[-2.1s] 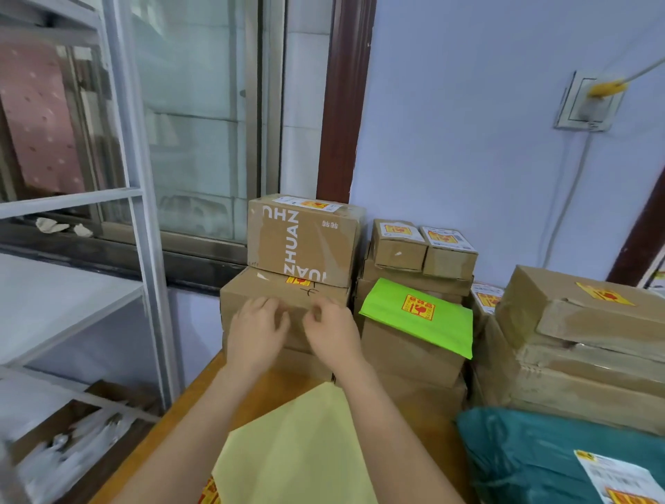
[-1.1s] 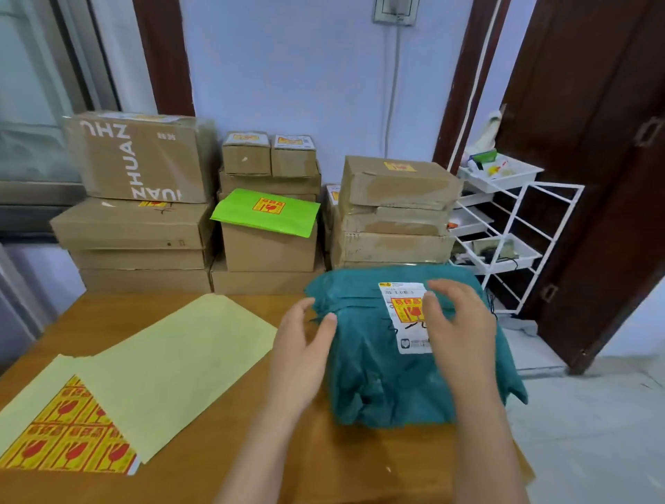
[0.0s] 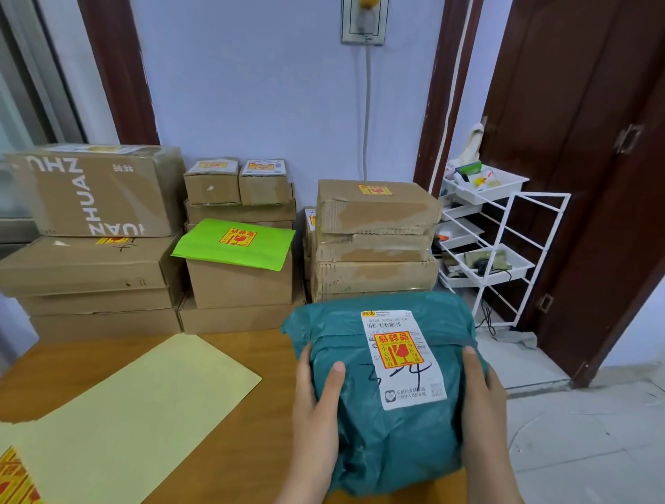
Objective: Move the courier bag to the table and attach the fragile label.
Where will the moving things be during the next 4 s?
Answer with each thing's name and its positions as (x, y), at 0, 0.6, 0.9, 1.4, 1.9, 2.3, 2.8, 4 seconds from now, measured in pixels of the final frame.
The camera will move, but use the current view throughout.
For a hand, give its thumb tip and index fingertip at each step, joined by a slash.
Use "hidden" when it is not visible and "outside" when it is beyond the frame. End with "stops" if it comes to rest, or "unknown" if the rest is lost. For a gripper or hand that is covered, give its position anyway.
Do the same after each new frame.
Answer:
teal courier bag: (387, 385) (349, 374) (285, 382) (139, 379) outside (16, 217) (59, 236) (35, 223)
left hand: (346, 365)/(318, 334) (291, 356)/(269, 317) (213, 360)/(194, 313) (59, 368)/(53, 327) outside outside outside (40, 250)/outside
right hand: (463, 345)/(450, 353) (452, 332)/(435, 346) (404, 330)/(388, 336) (289, 317)/(274, 329) (164, 236)/(160, 228) (124, 197)/(131, 177) (119, 219)/(130, 226) (90, 287)/(96, 231)

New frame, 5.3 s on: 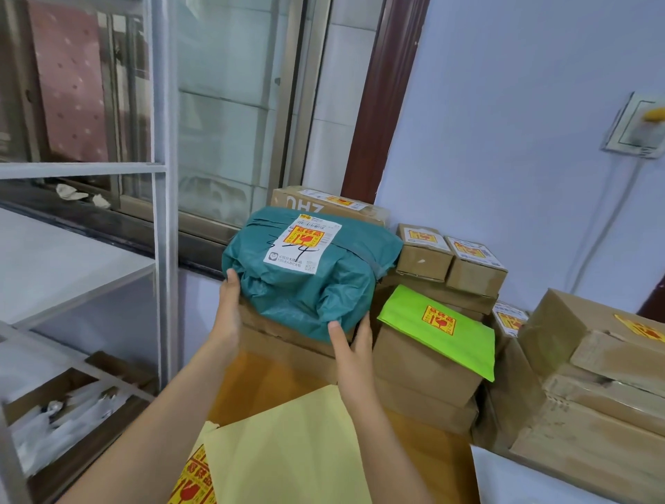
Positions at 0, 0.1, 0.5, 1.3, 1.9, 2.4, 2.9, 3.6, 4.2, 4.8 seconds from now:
teal courier bag: (309, 268) (308, 268) (308, 272) (309, 269) (324, 291) stops
pale grey courier bag: (525, 482) (525, 482) (525, 482) (525, 482) (525, 482) (525, 482) outside outside outside outside
left hand: (230, 266)/(242, 268) (234, 267)/(243, 267) (248, 272)/(233, 273) (237, 272)/(211, 271) (393, 443)/(386, 424) outside outside/(500, 501) outside/(488, 500) outside/(467, 492) (428, 493)/(399, 408)
right hand: (326, 318)/(361, 299) (325, 314)/(358, 298) (340, 317)/(356, 303) (345, 316)/(370, 305) (475, 461)/(457, 437) outside outside outside outside outside/(603, 491)

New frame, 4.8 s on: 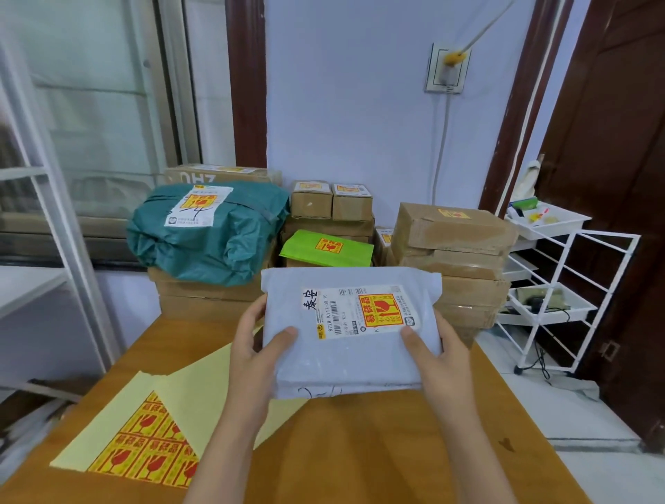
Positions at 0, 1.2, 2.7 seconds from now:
pale grey courier bag: (351, 328) (217, 158) (197, 190)
left hand: (298, 331)/(279, 294) (155, 154)/(152, 160) (165, 196)/(123, 183)
right hand: (403, 328)/(409, 304) (279, 170)/(283, 155) (244, 193)/(258, 191)

